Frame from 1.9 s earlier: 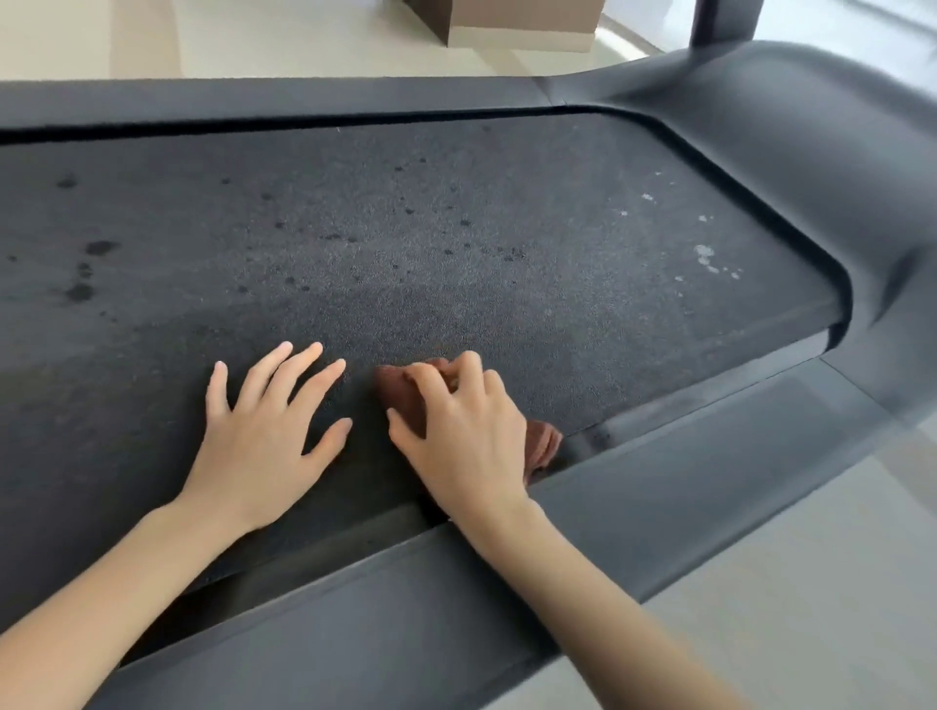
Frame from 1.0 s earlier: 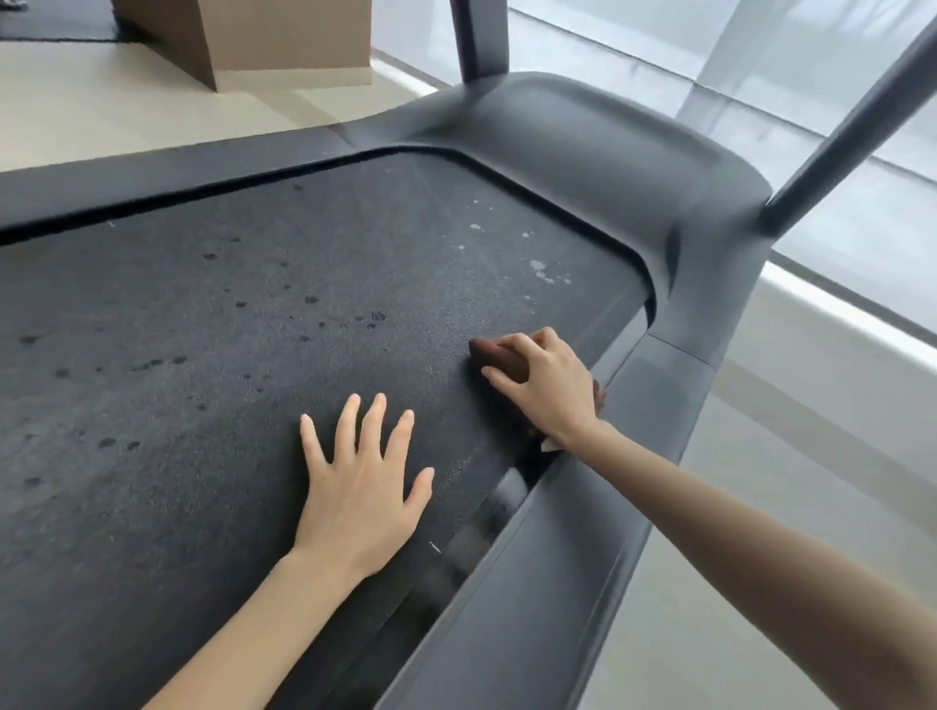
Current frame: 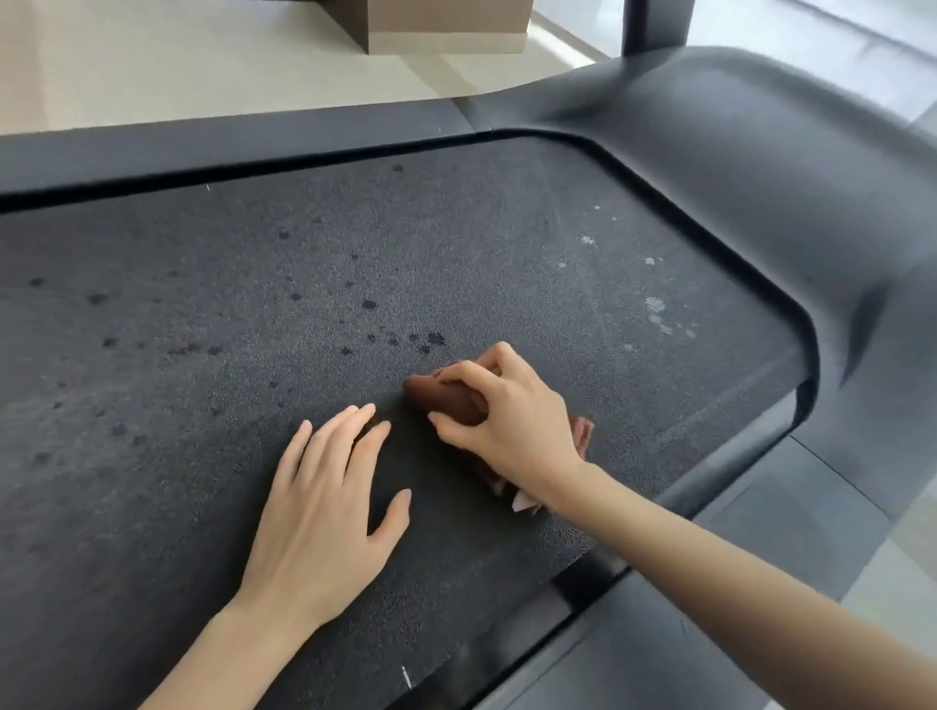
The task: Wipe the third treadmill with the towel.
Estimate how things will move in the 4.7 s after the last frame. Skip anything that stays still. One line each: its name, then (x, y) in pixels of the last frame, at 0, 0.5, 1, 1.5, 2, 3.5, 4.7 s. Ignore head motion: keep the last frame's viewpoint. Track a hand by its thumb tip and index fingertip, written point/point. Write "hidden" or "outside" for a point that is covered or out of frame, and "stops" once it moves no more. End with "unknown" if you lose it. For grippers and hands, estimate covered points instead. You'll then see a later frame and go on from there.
brown folded towel: (493, 426) (538, 428) (715, 341) (712, 387) (744, 354) (636, 324) (501, 355)
left hand: (402, 492)/(380, 436) (399, 494)/(377, 443) (504, 463)/(487, 409) (610, 424)/(593, 379) (608, 425)/(591, 382) (591, 420)/(589, 388) (292, 549)/(284, 496)
right hand: (430, 417)/(436, 381) (481, 402)/(493, 372) (671, 311)/(685, 293) (674, 374)/(683, 339) (698, 335)/(711, 309) (596, 308)/(599, 277) (445, 342)/(451, 305)

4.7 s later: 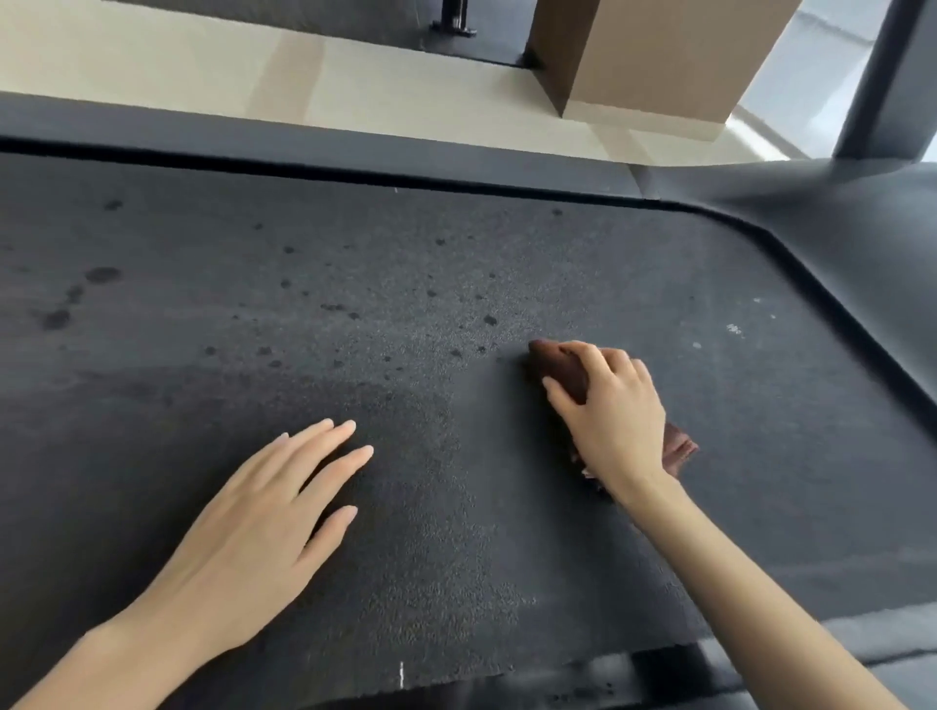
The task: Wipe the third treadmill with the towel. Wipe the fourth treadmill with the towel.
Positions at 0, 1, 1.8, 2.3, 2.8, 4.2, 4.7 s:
brown folded towel: (600, 408) (328, 414) outside outside outside hidden hidden
left hand: (350, 503)/(360, 456) outside outside outside outside unknown
right hand: (549, 377)/(566, 344) (262, 383)/(290, 342) outside outside outside unknown

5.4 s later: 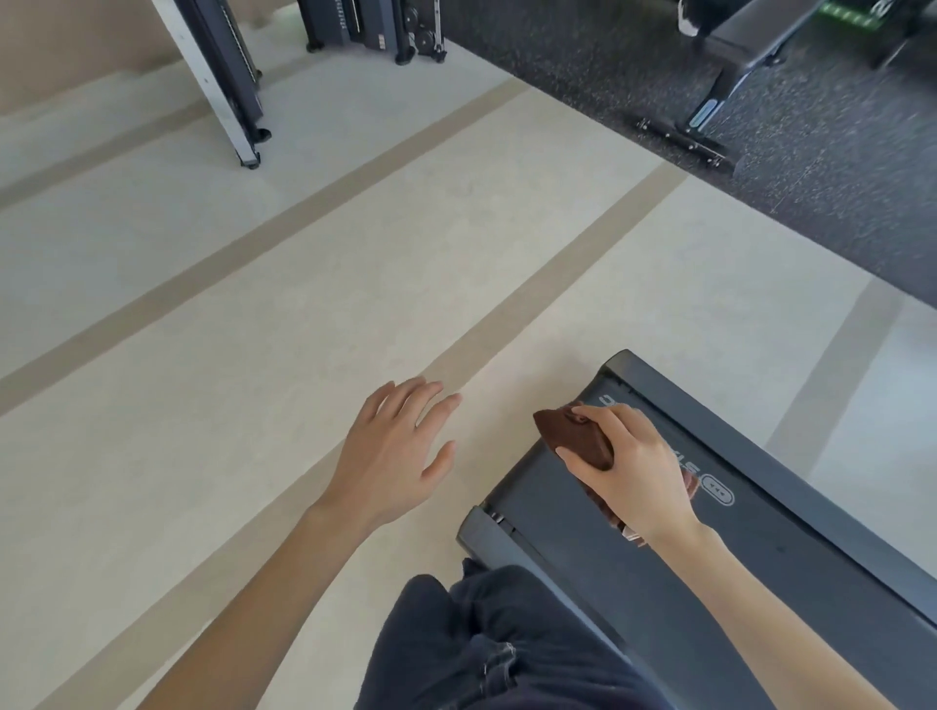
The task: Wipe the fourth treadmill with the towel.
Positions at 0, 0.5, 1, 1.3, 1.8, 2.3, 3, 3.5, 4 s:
brown folded towel: (608, 467) (522, 392) (442, 351) (453, 337) (554, 258) (571, 231) (579, 187) (647, 225) (689, 245)
left hand: (448, 439)/(445, 405) (396, 343)/(409, 325) (351, 278)/(383, 266) (381, 268)/(409, 266) (488, 194)/(518, 191) (543, 156)/(569, 166) (608, 126)/(630, 148) (704, 175)/(726, 197) (751, 227)/(764, 253)
right hand: (565, 450)/(577, 416) (489, 373)/(509, 348) (420, 329)/(453, 310) (436, 315)/(467, 303) (543, 238)/(571, 233) (570, 216)/(593, 216) (596, 183)/(614, 189) (669, 224)/(682, 238) (716, 250)/(721, 269)

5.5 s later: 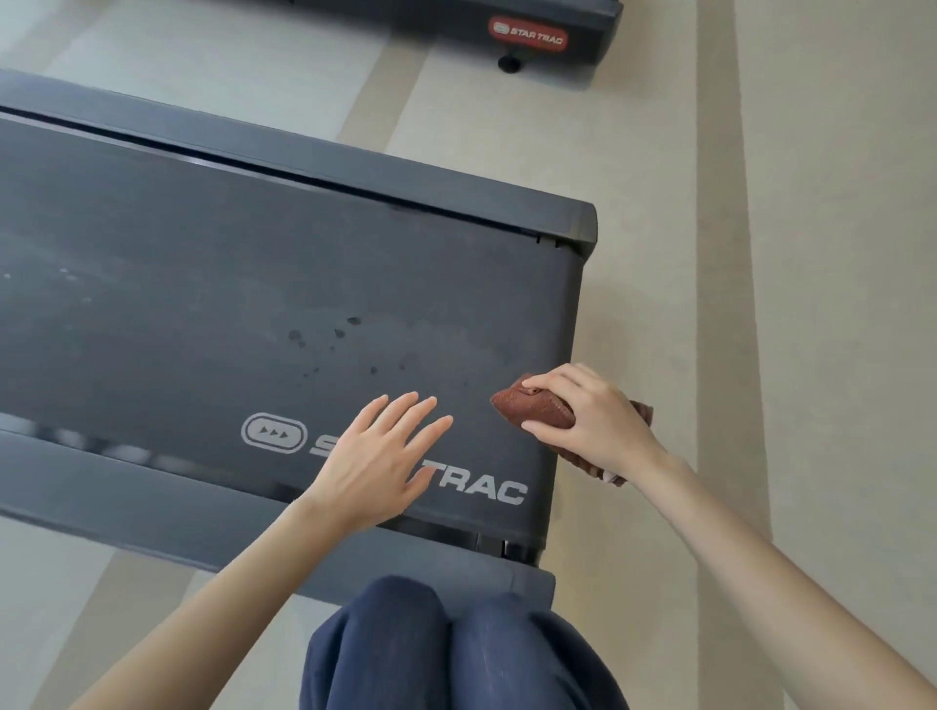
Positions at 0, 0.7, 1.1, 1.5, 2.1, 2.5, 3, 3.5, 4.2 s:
brown folded towel: (568, 423) (504, 450) (513, 360) (507, 385) (507, 380) (490, 378) (458, 405) (435, 372) (371, 453)
left hand: (431, 464)/(436, 423) (432, 467)/(434, 437) (433, 462)/(438, 429) (433, 461)/(437, 429) (433, 461)/(439, 429) (417, 467)/(420, 439) (366, 459)/(365, 432) (357, 454)/(363, 424) (284, 450)/(304, 419)
right hand: (525, 424)/(525, 389) (477, 454)/(480, 431) (484, 356)/(483, 338) (475, 390)/(482, 371) (477, 380)/(479, 363) (450, 376)/(458, 355) (422, 411)/(424, 389) (401, 373)/(412, 354) (344, 455)/(354, 432)

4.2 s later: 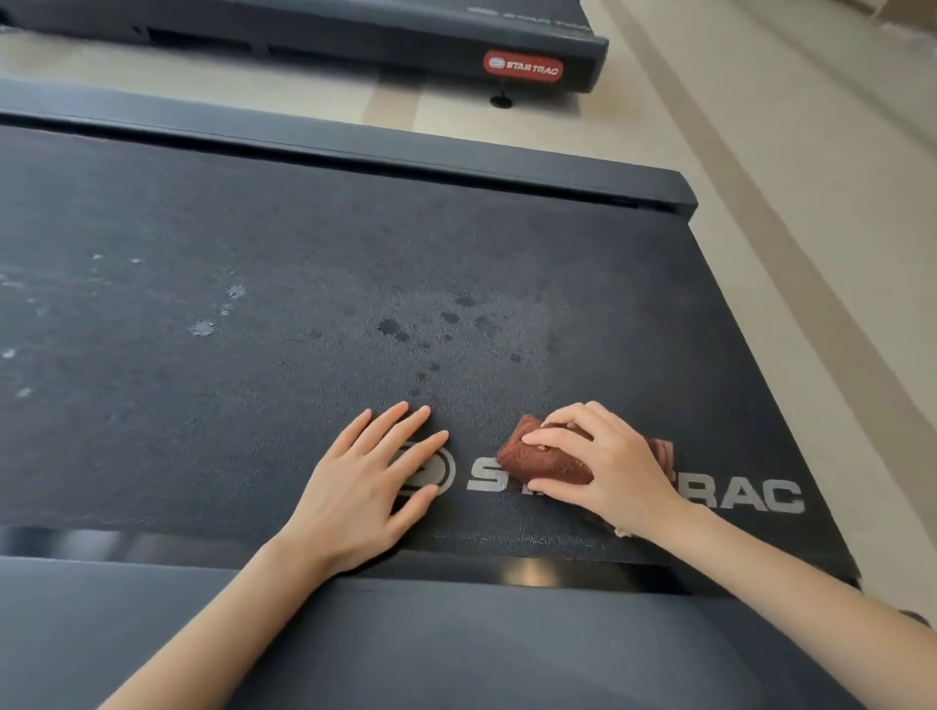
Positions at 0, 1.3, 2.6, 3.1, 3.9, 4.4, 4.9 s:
brown folded towel: (577, 466) (467, 318) (411, 366) (344, 350) (259, 380) (287, 374) (232, 316)
left hand: (432, 486)/(440, 437) (331, 420)/(332, 380) (247, 447)/(239, 404) (191, 439)/(195, 399) (25, 481)/(77, 424) (20, 486)/(65, 428) (23, 455)/(63, 402)
right hand: (530, 478)/(531, 440) (420, 318)/(420, 292) (373, 387)/(357, 356) (287, 355)/(285, 323) (206, 376)/(215, 343) (246, 362)/(242, 329) (177, 314)/(181, 285)

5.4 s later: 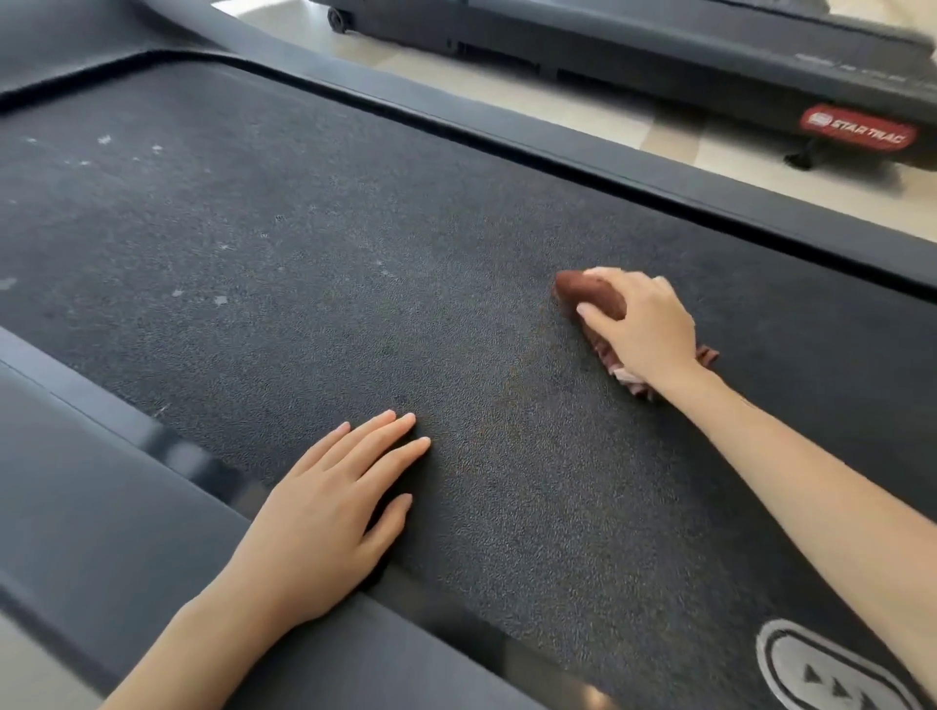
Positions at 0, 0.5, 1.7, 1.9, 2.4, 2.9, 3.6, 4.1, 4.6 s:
brown folded towel: (624, 329) (471, 511) (488, 295) (426, 408) (481, 289) (327, 313) (233, 388) (326, 288) (351, 207)
left hand: (408, 496)/(426, 448) (354, 474)/(362, 413) (263, 469)/(269, 415) (266, 467)/(269, 410) (278, 443)/(292, 381) (123, 395)/(182, 347) (101, 375)/(138, 324) (89, 370)/(128, 322) (76, 341)/(128, 312)
right hand: (581, 301)/(584, 272) (423, 539)/(402, 488) (435, 279)/(441, 251) (368, 431)/(358, 384) (429, 278)/(431, 245) (277, 314)/(276, 279) (197, 385)/(208, 343) (289, 272)/(296, 243) (305, 183)/(320, 165)

